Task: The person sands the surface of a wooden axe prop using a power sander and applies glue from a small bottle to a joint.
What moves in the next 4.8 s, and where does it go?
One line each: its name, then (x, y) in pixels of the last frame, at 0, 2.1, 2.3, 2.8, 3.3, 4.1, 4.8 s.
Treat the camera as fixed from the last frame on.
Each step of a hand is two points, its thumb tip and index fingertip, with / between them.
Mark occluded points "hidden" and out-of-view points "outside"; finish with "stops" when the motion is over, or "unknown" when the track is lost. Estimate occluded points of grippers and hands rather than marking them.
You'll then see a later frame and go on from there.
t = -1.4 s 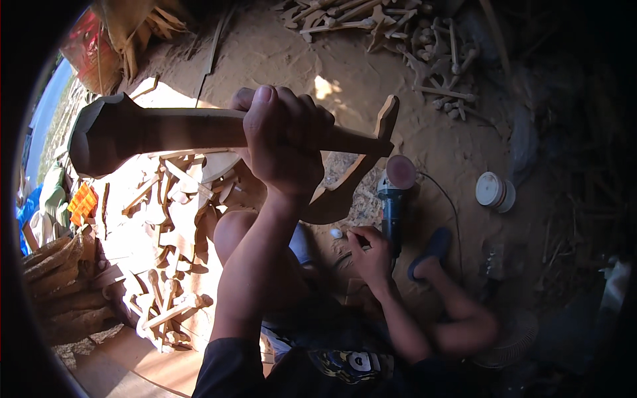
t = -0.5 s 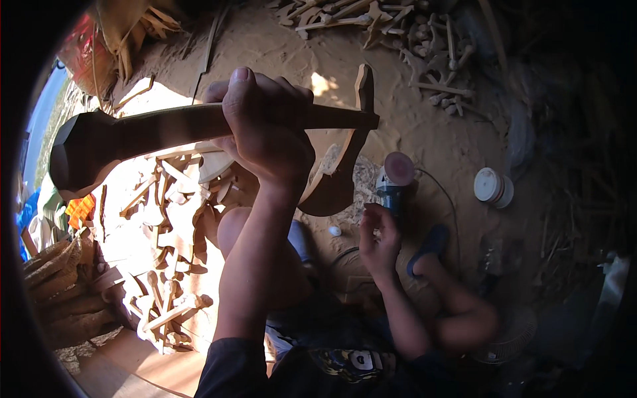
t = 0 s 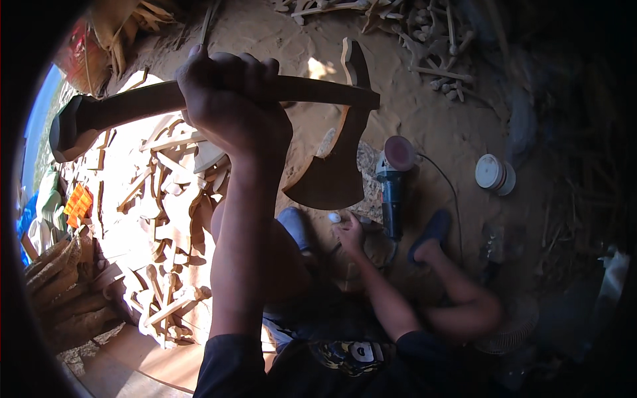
wooden axe prop: (274, 90) (278, 77) (280, 76) (281, 74) (291, 73) (418, 108) (356, 141)
small white glue bottle: (334, 218) (387, 141) (386, 141) (406, 191) (342, 234) (361, 241) (361, 241)
left hand: (195, 49)/(212, 83) (226, 38)/(233, 59) (220, 38)/(234, 68) (216, 40)/(225, 62) (194, 53)/(216, 68) (403, 130)/(398, 116) (377, 159)/(370, 164)
right hand: (336, 226)/(350, 212) (407, 157)/(382, 126) (408, 160)/(380, 129) (396, 200)/(410, 181) (336, 238)/(341, 230) (466, 188)/(447, 162) (374, 215)/(399, 203)

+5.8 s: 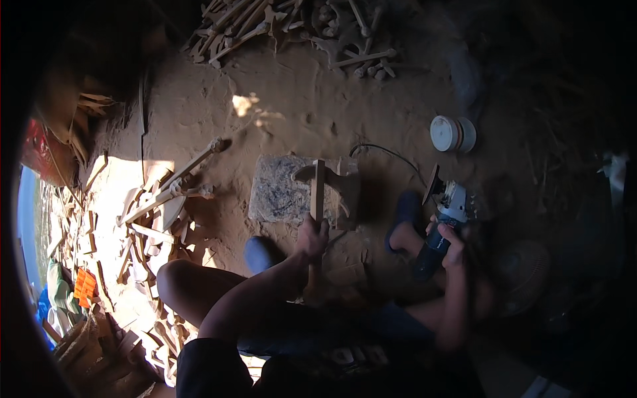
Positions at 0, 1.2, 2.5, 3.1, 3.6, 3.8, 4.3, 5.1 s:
wooden axe prop: (317, 209) (313, 213) (307, 210) (263, 161) (217, 165) (189, 172) (193, 166) (220, 163)
teal power disc sander: (444, 227) (359, 229) (367, 229) (363, 217) (312, 180) stops
left hand: (327, 222)/(318, 223) (322, 228)/(311, 226) (317, 222)/(308, 222) (291, 184)/(281, 184) (244, 171)/(240, 178) (205, 163)/(205, 170) (211, 168)/(208, 173) (238, 175)/(235, 178)
right hand: (441, 227)/(439, 211) (350, 242)/(375, 213) (355, 244)/(379, 220) (352, 232)/(380, 207) (319, 198)/(332, 163) (326, 197)/(337, 161) (284, 237)/(286, 236) (286, 162)/(288, 153)

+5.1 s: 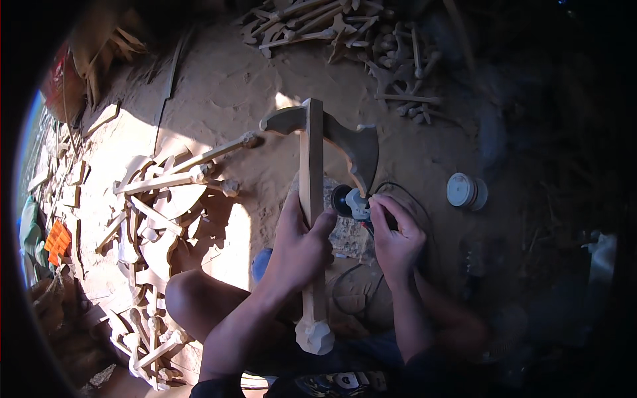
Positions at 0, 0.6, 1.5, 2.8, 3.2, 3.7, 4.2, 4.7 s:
wooden axe prop: (312, 187) (320, 190) (312, 192) (319, 193) (313, 192) (329, 188) (327, 192) (342, 234)
small white glue bottle: hidden hidden hidden (393, 168) (337, 273) hidden hidden hidden
teal power disc sander: (360, 210) (360, 210) (360, 210) (360, 210) (360, 210) (360, 210) (373, 210) (443, 283)
left hand: (334, 209)/(323, 208) (342, 208)/(332, 208) (334, 206)/(325, 206) (341, 209)/(331, 204) (336, 209)/(328, 206) (352, 219)/(340, 212) (346, 212)/(334, 209) (352, 248)/(343, 244)
right hand: (372, 206)/(377, 198) (361, 195)/(366, 170) (317, 274)/(322, 262) (395, 177)/(396, 158) (326, 276)/(333, 264) (323, 279)/(327, 269) (352, 226)/(371, 192) (413, 282)/(411, 268)

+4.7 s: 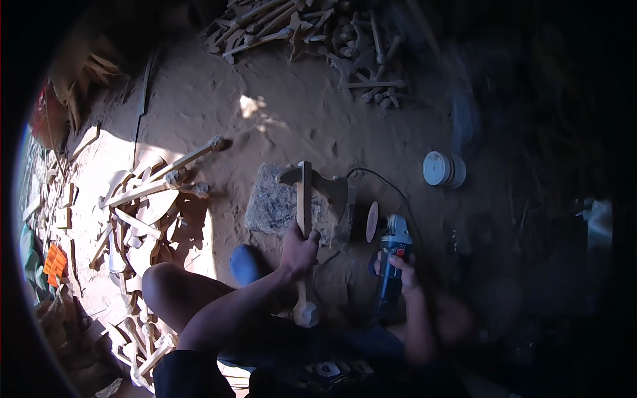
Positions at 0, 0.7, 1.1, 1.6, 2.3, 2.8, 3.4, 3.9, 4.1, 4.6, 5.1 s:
wooden axe prop: (305, 219) (310, 229) (311, 229) (312, 229) (310, 229) (306, 229) (303, 230) (301, 229) (301, 230) (291, 192) (278, 142)
teal power disc sander: (394, 254) (366, 250) (360, 248) (358, 247) (358, 243) (383, 237) (371, 228) (371, 224) (375, 224) (420, 230) (402, 257)
left hand: (316, 232)/(307, 229) (317, 244)/(307, 242) (318, 245)/(307, 242) (319, 247)/(308, 243) (317, 247)/(307, 243) (313, 245)/(304, 241) (311, 246)/(302, 243) (309, 246)/(300, 244) (309, 246)/(300, 245) (302, 214)/(300, 211) (317, 205)/(307, 200)
right hand: (385, 262)/(383, 248) (348, 260)/(377, 235) (343, 261)/(372, 237) (342, 261)/(370, 235) (341, 262)/(369, 236) (363, 252)/(389, 235) (347, 244)/(375, 227) (344, 240)/(374, 224) (346, 242)/(376, 224) (369, 231)/(399, 224) (349, 236)/(369, 218)

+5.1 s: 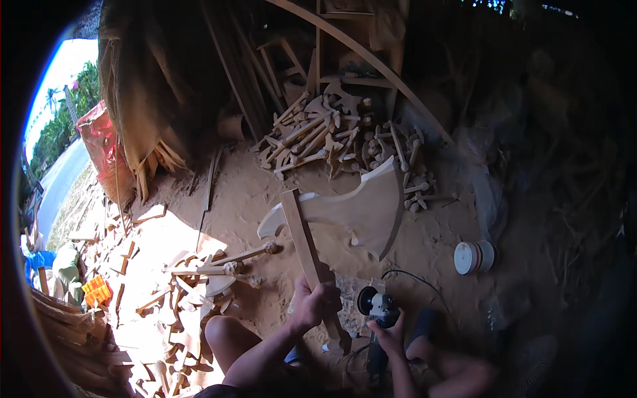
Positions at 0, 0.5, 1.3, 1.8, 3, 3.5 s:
wooden axe prop: (305, 247) (268, 232) (275, 236) (289, 239) (284, 241) (311, 251)
teal power disc sander: (382, 316) (333, 314) (305, 307) stops
left hand: (330, 288)/(324, 284) (300, 266)/(299, 267) (302, 275)/(305, 284) (320, 284)/(320, 283) (314, 283)/(316, 280) (295, 253)/(299, 246)
right hand: (371, 322)/(390, 308) (373, 301)/(348, 305) (363, 303)/(376, 288) (345, 230)/(393, 190) (346, 231)/(396, 189) (396, 278)/(406, 251)

